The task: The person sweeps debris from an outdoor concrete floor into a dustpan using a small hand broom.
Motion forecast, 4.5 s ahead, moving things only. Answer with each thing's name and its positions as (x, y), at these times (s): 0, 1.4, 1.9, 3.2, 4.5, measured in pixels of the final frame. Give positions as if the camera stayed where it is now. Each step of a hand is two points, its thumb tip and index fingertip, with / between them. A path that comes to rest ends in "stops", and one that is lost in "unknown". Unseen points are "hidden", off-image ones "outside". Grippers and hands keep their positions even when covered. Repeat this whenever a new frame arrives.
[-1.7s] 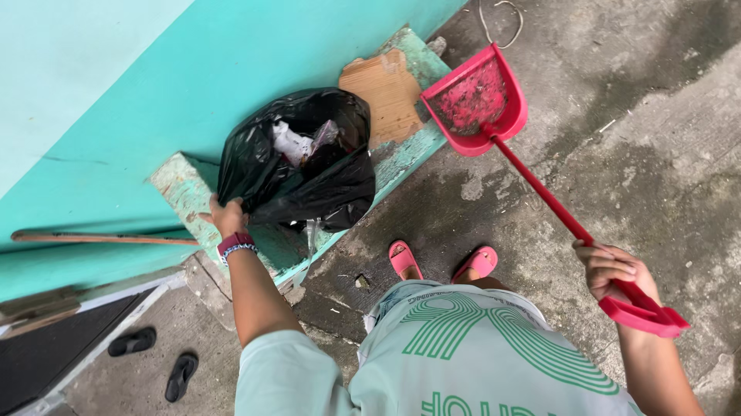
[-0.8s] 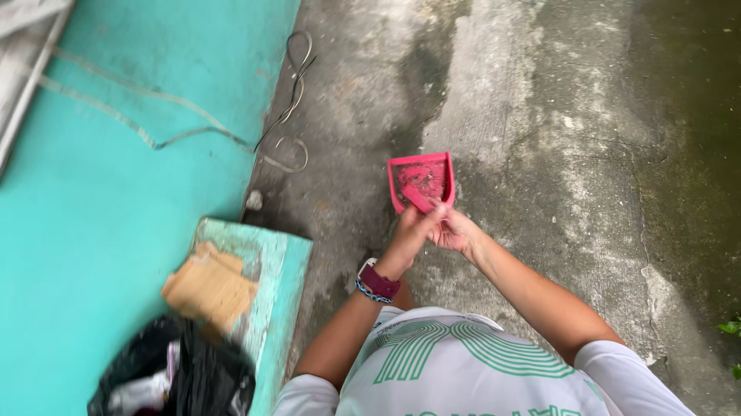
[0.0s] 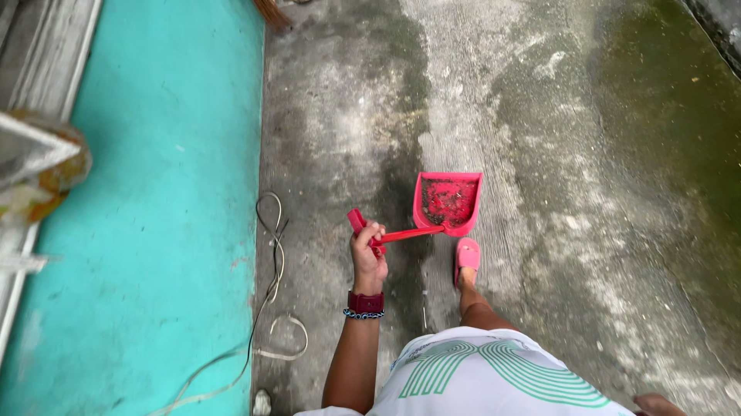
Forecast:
red long-handled dustpan: (447, 210) outside outside outside outside
brown stick hand broom: (271, 12) (271, 12) (271, 12) outside outside
left hand: (374, 228)/(372, 233) outside outside outside outside
right hand: (636, 392)/(637, 403) outside/(428, 1) outside outside outside

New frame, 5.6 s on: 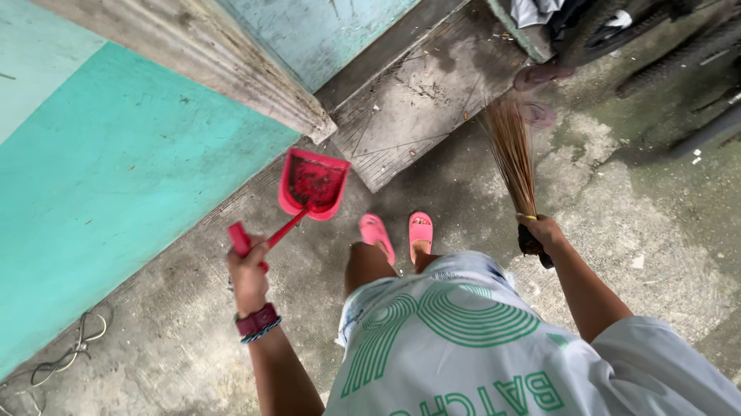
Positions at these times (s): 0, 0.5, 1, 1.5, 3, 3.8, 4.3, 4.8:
red long-handled dustpan: (311, 193) (339, 173) (340, 173) (336, 180) (327, 166) (322, 169) (345, 141) (379, 102)
brown stick hand broom: (518, 179) (460, 127) (416, 188) (390, 208) (367, 177) (363, 176) (445, 118) outside
left hand: (262, 245)/(260, 240) (326, 203)/(319, 204) (335, 185)/(330, 181) (327, 183)/(320, 185) (304, 184)/(300, 183) (299, 187)/(299, 204) (307, 177)/(307, 185) (329, 131)/(330, 142)
right hand: (515, 216)/(524, 225) (478, 182)/(493, 183) (466, 252)/(471, 243) (430, 256)/(431, 251) (406, 242)/(404, 232) (422, 243)/(421, 216) (485, 202)/(499, 173) (532, 94)/(543, 63)

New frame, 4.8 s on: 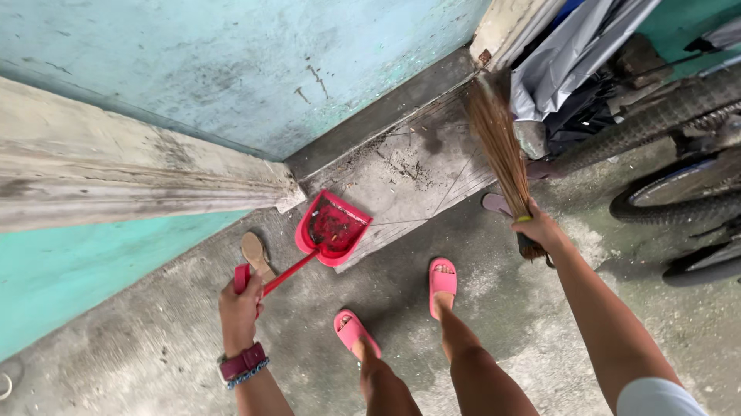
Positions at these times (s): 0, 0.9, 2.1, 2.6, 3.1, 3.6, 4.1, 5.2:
red long-handled dustpan: (329, 236) (313, 228) (306, 235) (301, 243) (329, 262) (343, 255) stops
brown stick hand broom: (506, 162) (466, 194) (440, 246) (385, 266) (447, 252) (532, 184) (522, 215) (492, 227)
left hand: (258, 273)/(259, 283) (263, 240)/(266, 251) (275, 243)/(277, 249) (279, 253)/(284, 261) (292, 290)/(297, 302) (294, 295)/(297, 306) (294, 294)/(299, 307) (290, 295)/(293, 305)
right hand: (513, 228)/(529, 193) (496, 259)/(495, 218) (493, 312)/(493, 271) (467, 338)/(453, 292) (484, 310)/(484, 277) (542, 241)/(554, 214) (580, 282)/(579, 244) (545, 286)/(542, 253)

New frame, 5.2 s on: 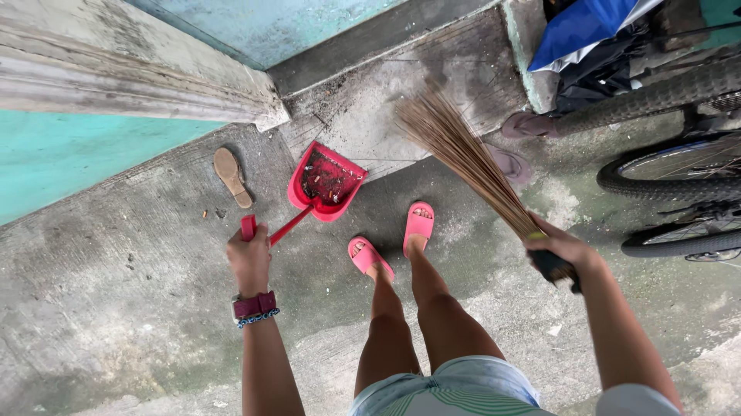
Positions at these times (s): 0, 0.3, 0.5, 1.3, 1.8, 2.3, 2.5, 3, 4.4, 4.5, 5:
red long-handled dustpan: (324, 188) (320, 191) (317, 191) (319, 196) (316, 194) (310, 197) (307, 203) (274, 228) (216, 287) (216, 298) (208, 320)
brown stick hand broom: (484, 179) (521, 147) (451, 192) (465, 180) (518, 147) (479, 198) (468, 181) (429, 183) (328, 230) (315, 202) (328, 254)
left hand: (263, 223)/(266, 234) (266, 222)/(269, 234) (267, 223)/(268, 236) (269, 231)/(271, 242) (269, 229)/(272, 240) (269, 228)/(270, 239) (270, 228)/(272, 238) (214, 308)/(221, 317) (190, 340)/(206, 345) (186, 360)/(198, 364) (183, 342)/(193, 342)
right hand: (523, 246)/(526, 213) (527, 211)/(541, 186) (472, 250)/(475, 221) (495, 237)/(496, 208) (521, 213)/(538, 192) (521, 268)/(528, 232) (481, 248)/(490, 239) (477, 241)/(482, 208) (406, 270)/(388, 228) (389, 240)/(369, 200) (399, 279)/(380, 239)

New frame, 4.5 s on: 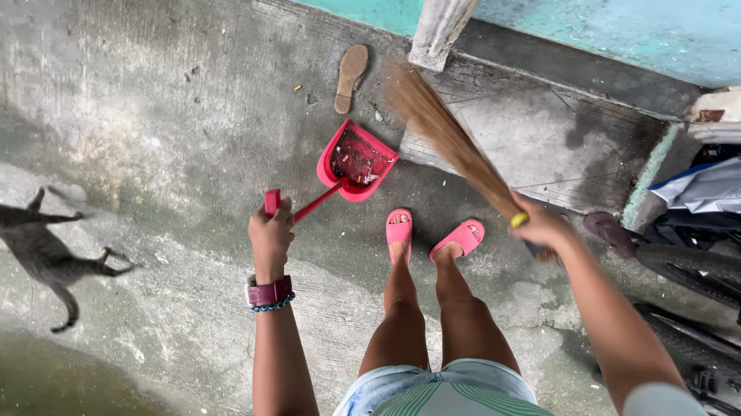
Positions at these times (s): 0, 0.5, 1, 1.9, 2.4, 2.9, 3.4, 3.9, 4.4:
red long-handled dustpan: (353, 168) (320, 181) (310, 181) (309, 182) (312, 186) (306, 210) (305, 210) (319, 186) (368, 142)
brown stick hand broom: (467, 156) (438, 207) (408, 213) (458, 182) (428, 210) (405, 226) (425, 241) (547, 225) (464, 150)
left hand: (286, 200)/(289, 212) (287, 183)/(286, 189) (283, 187)/(283, 193) (277, 193)/(276, 197) (268, 224)/(275, 237) (271, 217)/(275, 230) (277, 219)/(277, 225) (294, 232)/(296, 247) (346, 146)/(342, 152)
right hand: (511, 235)/(515, 190) (503, 273)/(498, 228) (464, 270)/(455, 235) (509, 243)/(511, 201) (483, 279)/(486, 236) (454, 283)/(443, 241) (453, 302)/(457, 266) (551, 290)/(575, 270) (469, 203)/(480, 175)

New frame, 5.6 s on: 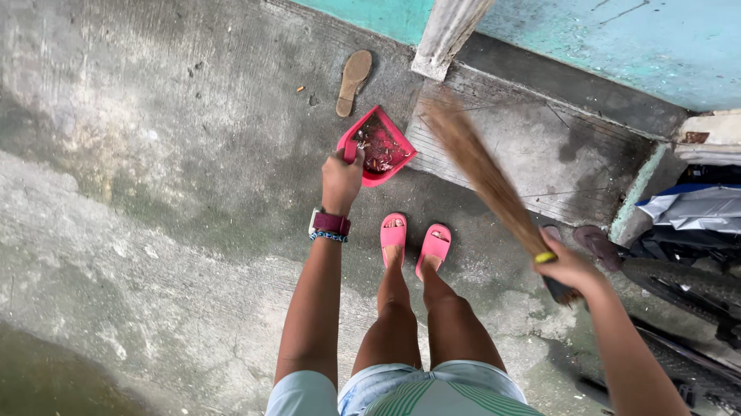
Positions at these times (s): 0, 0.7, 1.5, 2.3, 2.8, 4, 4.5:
red long-handled dustpan: (374, 150) (334, 188) (226, 187) (165, 215) (137, 225) (189, 249) (335, 313)
brown stick hand broom: (498, 194) (473, 171) (411, 169) (308, 132) (298, 155) (387, 248) outside
left hand: (360, 149)/(353, 153) (257, 240)/(262, 249) (213, 216)/(217, 218) (136, 256)/(147, 260) (122, 242)/(133, 243) (179, 277)/(184, 283) (271, 318)/(264, 324)
right hand: (538, 273)/(549, 233) (514, 245)/(522, 201) (418, 233)/(437, 202) (332, 187)/(342, 153) (345, 202)/(335, 159) (424, 322)/(443, 298) outside

